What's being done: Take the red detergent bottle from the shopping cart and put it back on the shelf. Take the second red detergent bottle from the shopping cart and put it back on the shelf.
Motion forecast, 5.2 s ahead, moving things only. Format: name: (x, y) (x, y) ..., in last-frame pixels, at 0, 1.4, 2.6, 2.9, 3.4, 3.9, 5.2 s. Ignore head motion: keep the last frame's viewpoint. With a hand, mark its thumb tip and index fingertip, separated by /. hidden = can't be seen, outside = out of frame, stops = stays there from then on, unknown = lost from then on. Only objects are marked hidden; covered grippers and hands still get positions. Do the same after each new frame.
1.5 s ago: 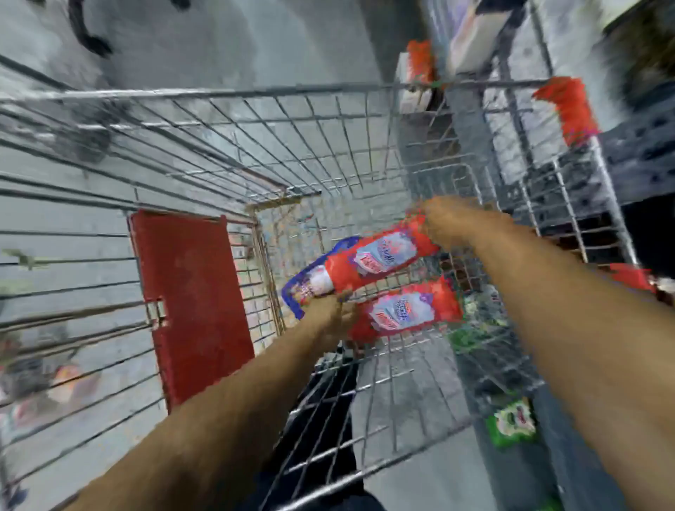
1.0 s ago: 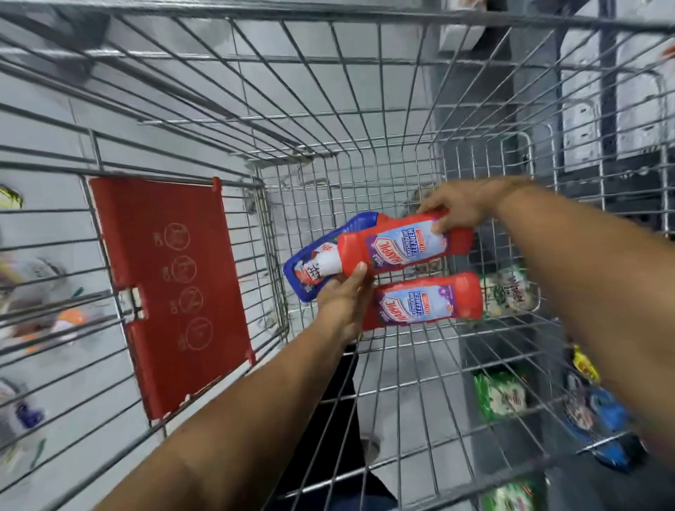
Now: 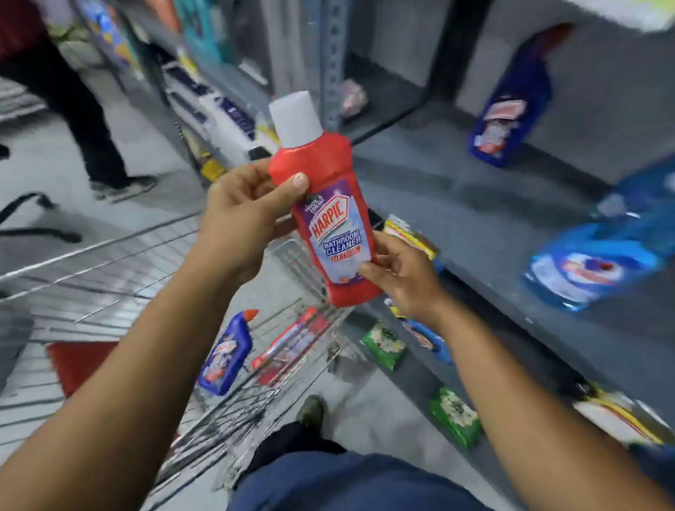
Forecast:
red Harpic bottle with white cap: (325, 211) outside stops
red Harpic bottle with white cap: (290, 345) (290, 345) (298, 342) (296, 334) (258, 246) (598, 276) hidden
left hand: (304, 179)/(304, 171) outside (258, 360)/(264, 363) (255, 349)/(260, 352) (214, 211)/(218, 215) outside (280, 284)/(281, 284)
right hand: (360, 265)/(355, 234) outside (315, 324)/(310, 323) (321, 321)/(312, 319) (298, 284)/(292, 258) (546, 354)/(566, 314) (499, 354)/(490, 347)

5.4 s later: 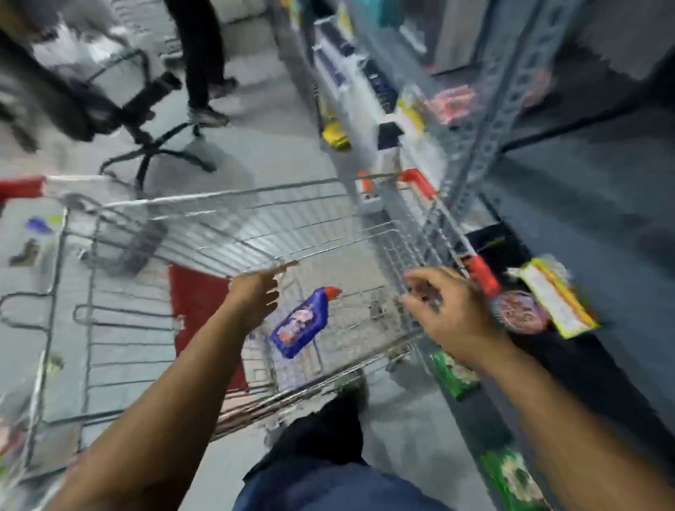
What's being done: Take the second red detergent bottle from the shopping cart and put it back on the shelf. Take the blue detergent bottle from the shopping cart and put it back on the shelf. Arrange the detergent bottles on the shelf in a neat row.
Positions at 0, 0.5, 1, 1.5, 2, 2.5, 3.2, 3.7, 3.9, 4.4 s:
dark blue Harpic bottle with orange cap: (303, 322) (293, 323) (298, 319) (362, 230) (657, 237) (672, 241) (568, 204) stops
left hand: (277, 274)/(281, 276) (248, 318)/(262, 329) (255, 319)/(267, 328) (338, 275)/(338, 252) (602, 290)/(599, 262) (552, 276)/(629, 240) (494, 243)/(535, 198) outside (669, 386)/outside outside
right hand: (407, 295)/(403, 277) (304, 306)/(308, 304) (302, 305)/(309, 306) (364, 224)/(375, 203) outside outside (556, 307)/(628, 274) outside outside outside

